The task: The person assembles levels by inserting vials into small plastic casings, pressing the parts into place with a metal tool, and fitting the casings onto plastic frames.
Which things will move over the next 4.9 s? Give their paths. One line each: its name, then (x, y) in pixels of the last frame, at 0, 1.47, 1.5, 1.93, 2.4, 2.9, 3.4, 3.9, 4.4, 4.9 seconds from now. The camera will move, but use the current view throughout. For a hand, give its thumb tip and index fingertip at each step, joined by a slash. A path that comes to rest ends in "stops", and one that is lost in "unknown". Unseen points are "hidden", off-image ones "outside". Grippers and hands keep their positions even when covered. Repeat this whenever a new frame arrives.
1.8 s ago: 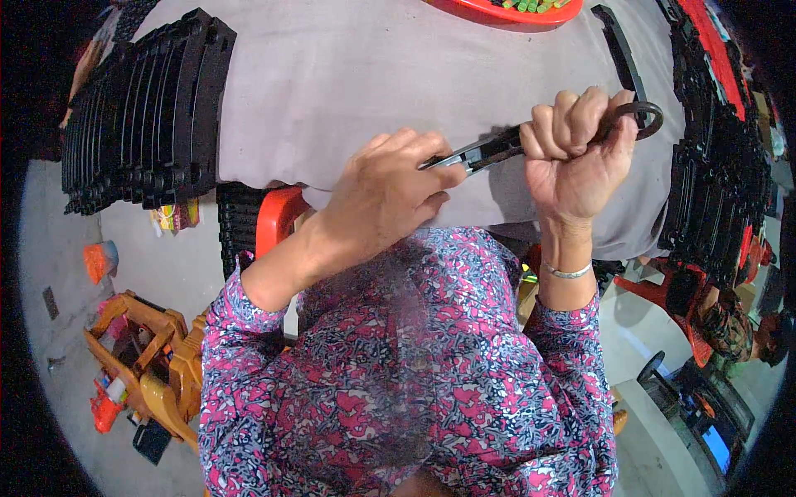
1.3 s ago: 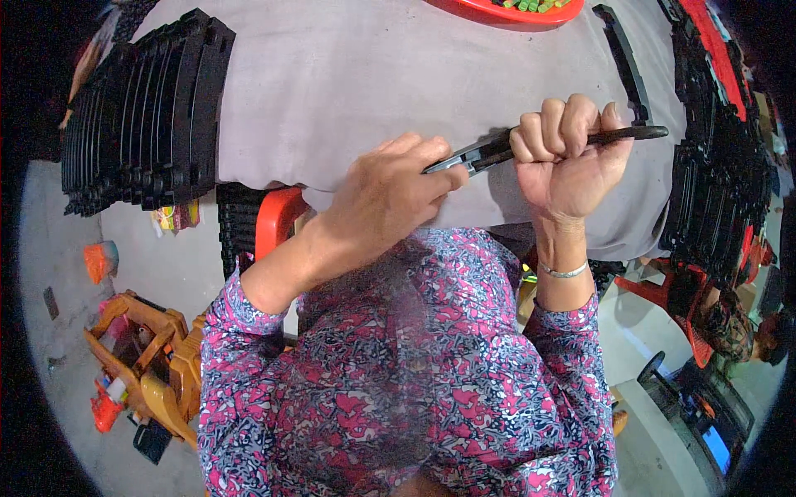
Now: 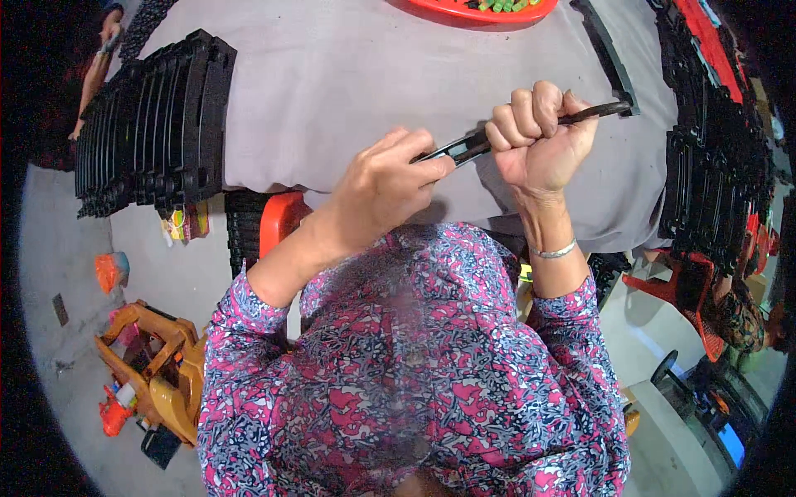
metal rod tool with loop handle: (537, 127) (568, 126) stops
black plastic level frame: (453, 153) (271, 74) (272, 72) (275, 68) (267, 73) (263, 89) stops
black plastic level frame: (606, 53) (595, 50) (598, 48) (556, 85) (435, 126) (427, 133) (447, 140) (454, 136) (450, 147) (451, 140)
left hand: (421, 186)/(444, 165) (274, 105)/(264, 90) (274, 105)/(264, 88) (269, 102)/(266, 61) (278, 99)/(280, 60) (359, 110)/(355, 60) (417, 145)/(427, 117) (421, 148)/(423, 116) (417, 157)/(420, 125) (427, 161)/(424, 135)
right hand: (584, 84)/(551, 131) (601, 80)/(617, 80) (602, 79)/(618, 79) (575, 134)/(573, 104) (476, 163)/(480, 132) (462, 164)/(470, 134) (526, 134)/(544, 114) (575, 122)/(576, 119) (584, 133)/(589, 128) (511, 146)/(516, 128)

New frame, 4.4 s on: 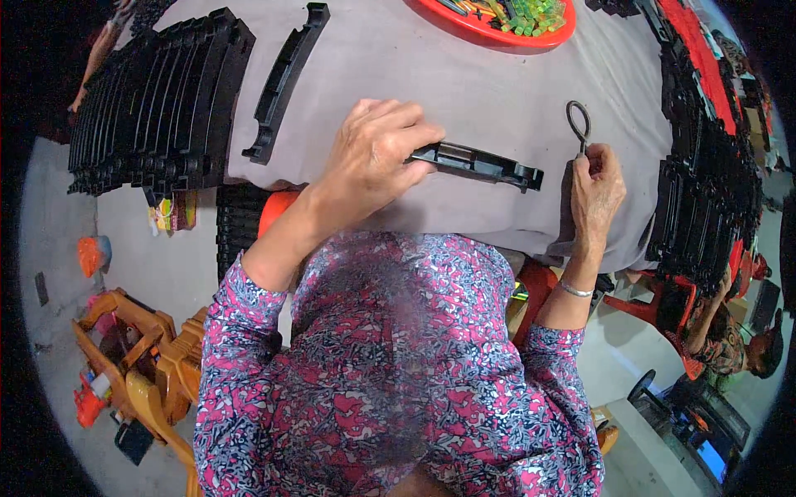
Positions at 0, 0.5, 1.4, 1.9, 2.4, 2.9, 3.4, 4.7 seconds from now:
small green vial: hidden hidden hidden hidden (518, 110) (461, 163) stops
left hand: (427, 167)/(434, 136) (437, 172)/(438, 146) (441, 168)/(462, 136) (446, 171)/(463, 142) (446, 165)/(462, 133) (453, 175)/(476, 121) (460, 181)/(472, 143) (447, 176)/(475, 133)
right hand: (584, 157)/(588, 153) (516, 164)/(522, 148) (536, 28)/(537, 20) (503, 26)/(518, 12) (532, 109)/(535, 103) (475, 174)/(483, 167) (483, 174)/(487, 165) (484, 173)/(489, 166)

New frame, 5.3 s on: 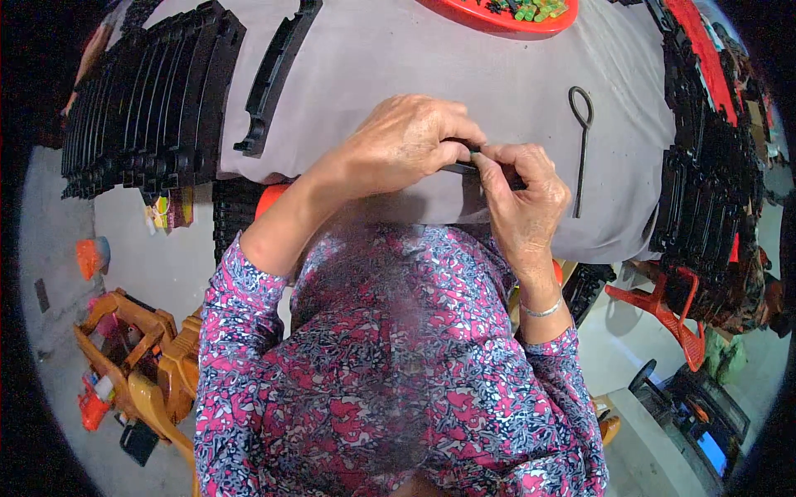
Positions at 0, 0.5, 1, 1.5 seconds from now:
left hand: (464, 154)/(470, 138) (455, 152)/(459, 142) (452, 152)/(462, 133) (427, 167)/(443, 127)
right hand: (482, 161)/(487, 158) (495, 169)/(500, 158) (478, 180)/(479, 165) (571, 142)/(574, 136)

